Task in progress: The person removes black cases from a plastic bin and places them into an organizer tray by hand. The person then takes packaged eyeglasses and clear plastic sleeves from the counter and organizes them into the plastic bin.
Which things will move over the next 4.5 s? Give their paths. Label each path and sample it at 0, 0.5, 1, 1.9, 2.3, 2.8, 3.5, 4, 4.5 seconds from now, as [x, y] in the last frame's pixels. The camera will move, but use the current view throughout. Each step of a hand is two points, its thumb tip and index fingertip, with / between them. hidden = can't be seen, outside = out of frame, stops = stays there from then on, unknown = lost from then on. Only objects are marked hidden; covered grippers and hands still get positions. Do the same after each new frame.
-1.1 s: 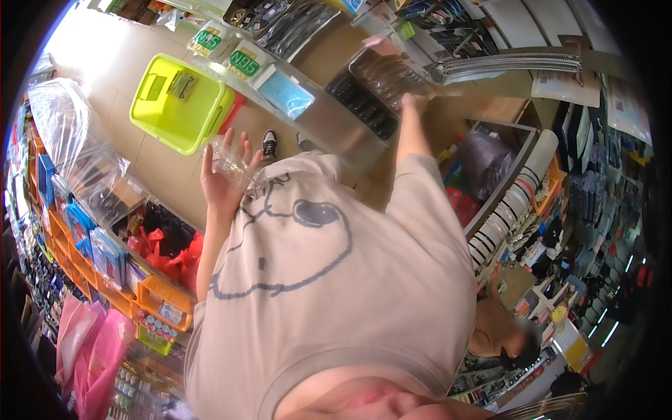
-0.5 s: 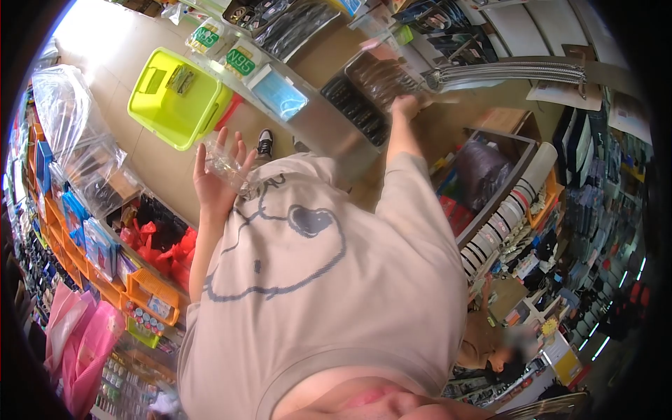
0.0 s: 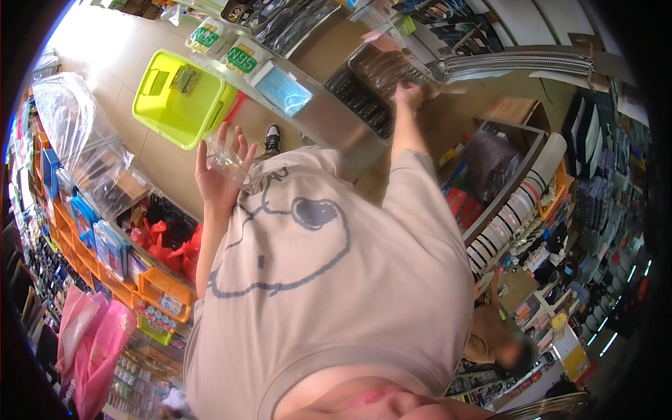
clear plastic sleeve packet: [225, 160] [218, 147] [228, 132] [297, 108] [408, 109] [420, 90] [414, 86] [417, 90] [407, 96]
clear plastic sleeve packet: [416, 87] [410, 87] [388, 92] [388, 92] hidden hidden hidden hidden hidden
left hand: [203, 143]/[226, 124] [203, 129]/[232, 112] [219, 93]/[256, 85] [234, 86]/[255, 81] [229, 100]/[244, 94] [224, 125]/[235, 117] [226, 137]/[237, 129] [229, 136]/[240, 128] [217, 142]/[227, 134]
right hand: [399, 81]/[408, 84] [402, 87]/[419, 90] [313, 122]/[317, 114] [307, 119]/[312, 114] [406, 111]/[424, 113] [411, 94]/[414, 93] [402, 87]/[415, 89] [402, 89]/[424, 94] [340, 109]/[345, 100]

